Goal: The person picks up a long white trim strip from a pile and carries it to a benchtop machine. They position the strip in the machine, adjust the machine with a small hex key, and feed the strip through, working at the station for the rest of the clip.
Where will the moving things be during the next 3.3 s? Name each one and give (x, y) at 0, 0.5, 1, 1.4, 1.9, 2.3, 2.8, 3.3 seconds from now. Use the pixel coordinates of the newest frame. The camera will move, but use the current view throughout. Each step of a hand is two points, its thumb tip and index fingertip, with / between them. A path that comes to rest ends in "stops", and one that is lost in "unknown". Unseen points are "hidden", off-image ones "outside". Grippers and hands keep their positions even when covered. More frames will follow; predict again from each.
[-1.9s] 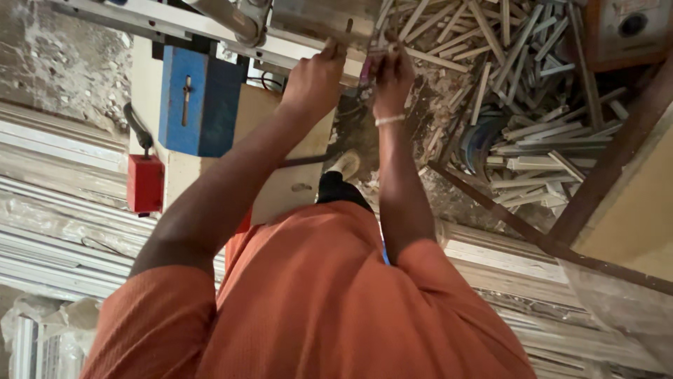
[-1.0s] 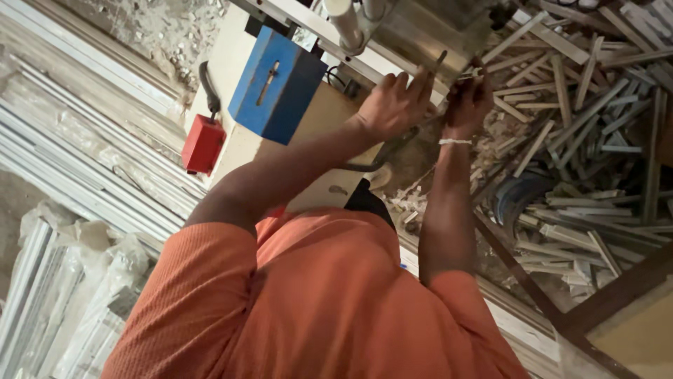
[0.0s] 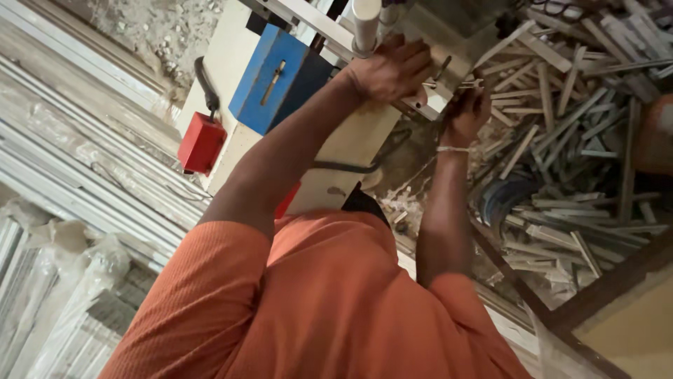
long white trim strip: (328, 28) (332, 25) (337, 19) (339, 19) (339, 19) (344, 18) (367, 45) (378, 63)
small metal wrench: (469, 84) (470, 83) (467, 90) (452, 173) (456, 180) (459, 118) (482, 128) hidden
thin hex key: hidden hidden hidden (358, 120) (197, 116) hidden hidden hidden
left hand: (423, 91)/(431, 64) (441, 74)/(445, 44) (429, 79)/(446, 61) (348, 121)/(355, 116) (192, 116)/(196, 94) (283, 4)/outside (313, 14)/outside (310, 24)/(315, 9)
right hand: (483, 74)/(478, 57) (489, 64)/(481, 51) (502, 78)/(490, 79) (480, 157)/(476, 153) (452, 160)/(450, 172) (459, 96)/(474, 96) (493, 96)/(503, 111) (488, 106)/(508, 126)

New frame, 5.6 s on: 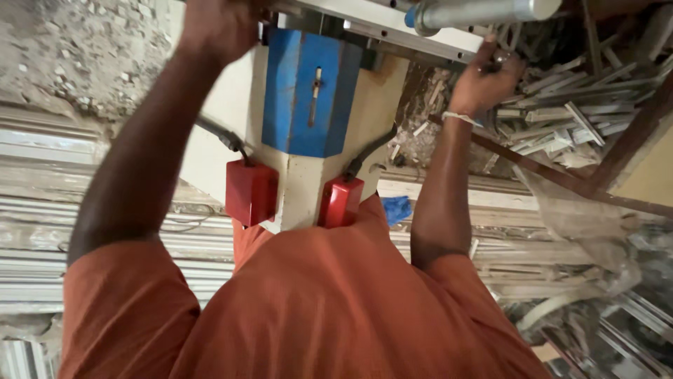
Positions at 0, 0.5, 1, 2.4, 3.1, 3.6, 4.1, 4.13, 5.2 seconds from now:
long white trim strip: (352, 8) (331, 11) hidden outside (316, 3) (266, 1) (240, 1) outside (293, 17)
small metal wrench: (496, 60) (458, 53) (448, 63) (452, 47) (448, 46) hidden hidden hidden (402, 76)
right hand: (495, 27)/(496, 44) (449, 34)/(460, 38) (441, 51)/(450, 50) (440, 15)/(463, 8) (448, 8)/(478, 12) (396, 24)/(413, 30) (364, 37)/(385, 34) (363, 35)/(384, 32) (398, 41)/(422, 40)

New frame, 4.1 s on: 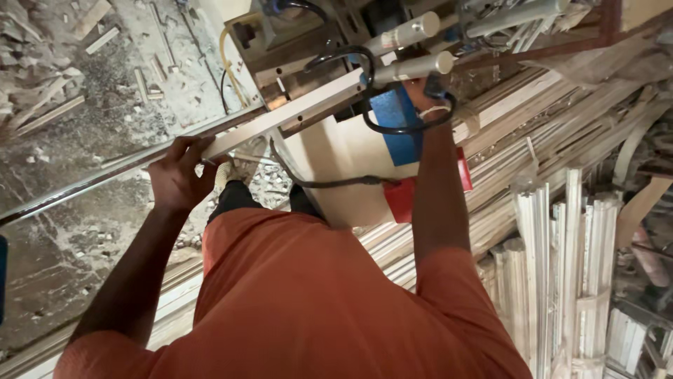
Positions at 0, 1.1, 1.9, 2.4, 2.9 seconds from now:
long white trim strip: (319, 98) (350, 85) (344, 86) (361, 82) (372, 72)
small metal wrench: hidden (429, 67) (435, 57) (447, 61) hidden
thin hex key: (208, 162) (249, 149) (250, 147) hidden hidden
left hand: (218, 157)/(211, 140) (252, 143)/(253, 122) (242, 142)/(251, 120) (272, 135)/(273, 114) (296, 119)/(299, 107)
right hand: (391, 63)/(401, 51) (414, 50)/(426, 38) (418, 33)/(431, 34) (436, 31)/(448, 23) (447, 23)/(459, 11)

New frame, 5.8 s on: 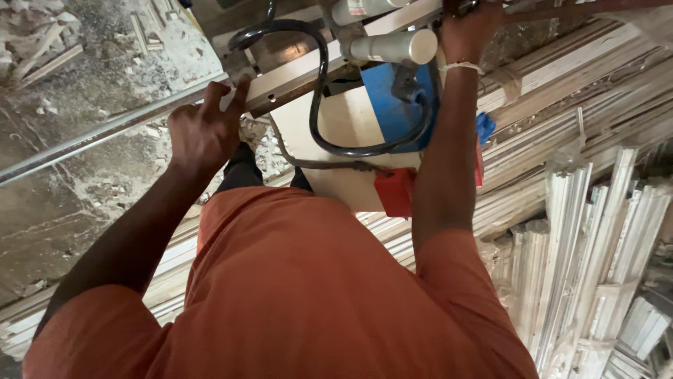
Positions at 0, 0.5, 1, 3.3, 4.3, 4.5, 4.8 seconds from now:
long white trim strip: (347, 48) (332, 48) (325, 38) outside (389, 12) (384, 14) (389, 11)
small metal wrench: hidden hidden hidden outside (477, 51) (478, 53) (472, 49)
left hand: (229, 106)/(249, 77) (218, 97)/(213, 93) (197, 90)/(199, 97) unknown

